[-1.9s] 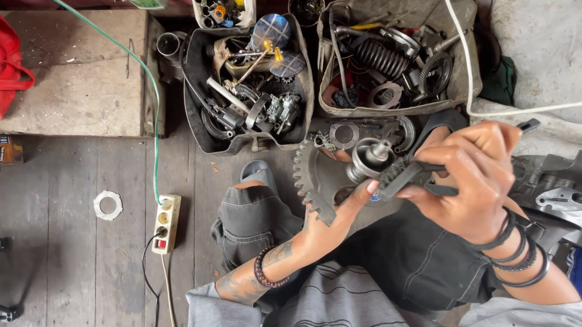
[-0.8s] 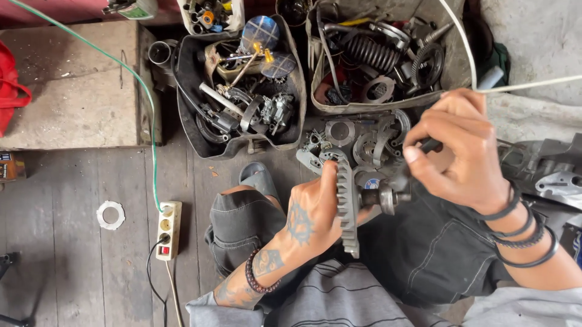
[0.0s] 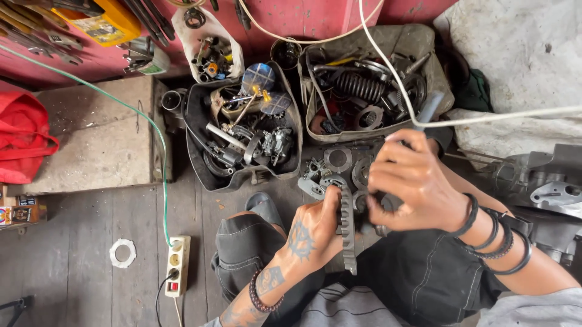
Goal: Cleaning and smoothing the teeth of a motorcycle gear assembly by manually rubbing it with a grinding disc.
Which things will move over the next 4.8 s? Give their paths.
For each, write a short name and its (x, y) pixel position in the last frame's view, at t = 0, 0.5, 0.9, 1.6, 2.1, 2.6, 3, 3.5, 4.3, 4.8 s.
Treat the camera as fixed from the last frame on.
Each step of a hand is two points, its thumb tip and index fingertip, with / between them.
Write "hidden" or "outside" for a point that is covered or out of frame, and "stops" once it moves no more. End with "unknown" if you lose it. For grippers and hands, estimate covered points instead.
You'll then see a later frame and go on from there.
metal sector gear with shaft: (350, 218) (349, 229) (340, 226) (351, 226) (348, 233) (349, 237) (348, 235) (351, 235) (313, 191) (331, 198)
dark gray wire brush: (400, 173) (378, 193) (389, 187) (380, 185) (383, 193) (387, 207) (385, 223) (395, 202) (404, 182) (398, 197)
left hand: (355, 231)/(342, 192) (353, 230)/(344, 194) (373, 242)/(340, 200) (373, 250)/(340, 166) (381, 259)/(338, 162) (384, 257)/(341, 165) (386, 253)/(342, 166) (383, 260)/(343, 169) (310, 190)/(333, 177) (327, 193)/(352, 210)
right hand: (369, 194)/(376, 195) (359, 230)/(370, 210) (362, 195)/(374, 197) (368, 207)/(366, 194) (365, 223)/(363, 205) (369, 235)/(370, 215) (365, 233)/(374, 218) (372, 211)/(384, 203) (389, 190)/(393, 176) (380, 211)/(385, 193)

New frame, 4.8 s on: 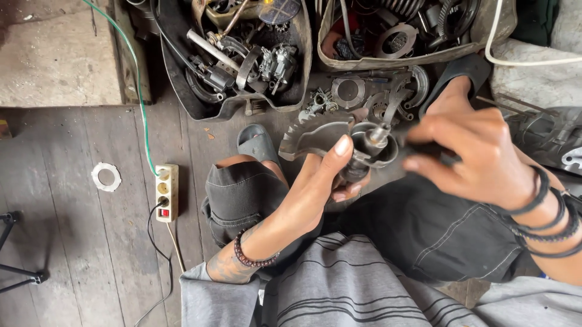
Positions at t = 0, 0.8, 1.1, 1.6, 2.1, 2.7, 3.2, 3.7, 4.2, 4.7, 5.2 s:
metal sector gear with shaft: (350, 145) (353, 151) (346, 139) (309, 138) (306, 135) (379, 157) (384, 171) (361, 157) (349, 153) (347, 153) (340, 157)
dark gray wire brush: (432, 147) (448, 159) (445, 127) (374, 171) (408, 166) (486, 150) (467, 141) (435, 118) (426, 132) (429, 138) (412, 128)
left hand: (347, 140)/(375, 161) (364, 156)/(355, 195) (334, 130)/(373, 151) (274, 147)/(337, 72) (259, 144)/(336, 64) (399, 188)/(390, 120) (397, 186)/(397, 176) (368, 172)/(372, 165) (360, 165)/(352, 160) (359, 158)/(350, 153) (357, 166)/(343, 161)
right hand: (405, 162)/(415, 141) (427, 159)/(435, 152) (422, 138)/(439, 123) (351, 201)/(357, 161) (366, 170)/(381, 156) (440, 142)/(452, 131) (415, 143)/(429, 116) (416, 129)/(428, 115) (410, 137)/(424, 131) (408, 136)/(424, 131) (402, 135)/(411, 122)

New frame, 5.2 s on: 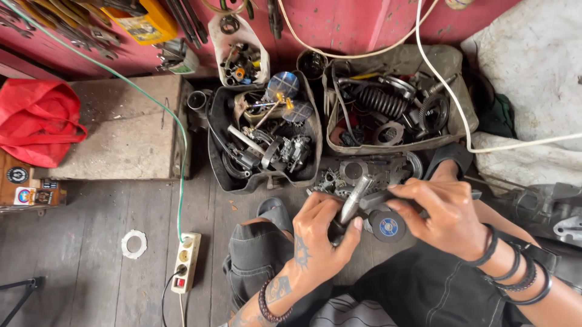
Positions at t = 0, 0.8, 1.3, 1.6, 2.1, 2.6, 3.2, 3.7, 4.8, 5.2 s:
metal sector gear with shaft: (346, 213) (337, 225) (339, 218) (337, 210) (336, 212) (341, 220) (339, 219) (341, 218) (346, 205) (359, 210)
dark gray wire brush: (400, 194) (389, 198) (386, 207) (387, 184) (380, 197) (396, 188) (392, 199) (396, 189) (408, 185) (404, 203)
left hand: (359, 220)/(348, 217) (363, 235)/(347, 228) (357, 230)/(345, 222) (352, 221)/(344, 215) (357, 222)/(345, 219) (362, 230)/(353, 227) (360, 228)/(346, 225) (361, 228)/(351, 225) (342, 200)/(360, 211) (365, 217)/(364, 219)
right hand: (394, 200)/(398, 190) (377, 206)/(381, 194) (375, 212)/(381, 202) (376, 195)/(373, 180) (371, 202)/(371, 192) (374, 204)/(378, 187) (368, 220)/(377, 199) (372, 208)/(382, 187) (409, 188)/(409, 176) (387, 211)/(403, 196)

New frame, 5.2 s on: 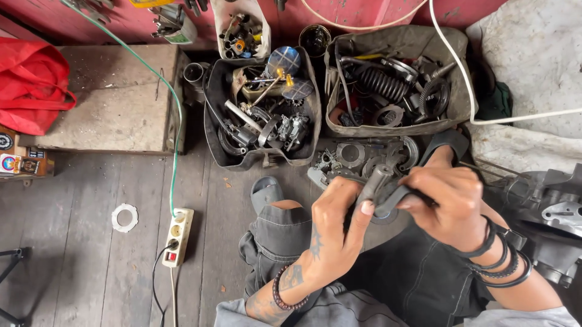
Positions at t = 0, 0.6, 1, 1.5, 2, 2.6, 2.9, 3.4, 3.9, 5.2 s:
metal sector gear with shaft: (366, 195) (372, 202) (373, 221) (393, 215) (379, 210) (376, 211) (370, 207) (363, 215) (360, 207) (362, 208)
dark gray wire brush: (409, 191) (427, 123) (433, 171) (460, 179) (478, 186) (430, 189) (423, 190) (393, 214) (422, 183) (410, 191)
left hand: (373, 201)/(371, 204) (373, 214)/(374, 222) (408, 244)/(379, 217) (421, 242)/(404, 208) (409, 220)/(399, 174) (393, 210)/(386, 170) (382, 208)/(381, 168) (384, 208)/(370, 170) (382, 211)/(373, 172) (385, 210)/(376, 172)
right hand: (393, 197)/(408, 184) (433, 129)/(419, 147) (397, 201)/(384, 182) (424, 196)/(412, 181) (461, 186)/(481, 167) (404, 197)/(424, 189) (393, 202)/(415, 195) (371, 218)/(393, 209) (395, 195)/(414, 190) (387, 204)/(408, 196)

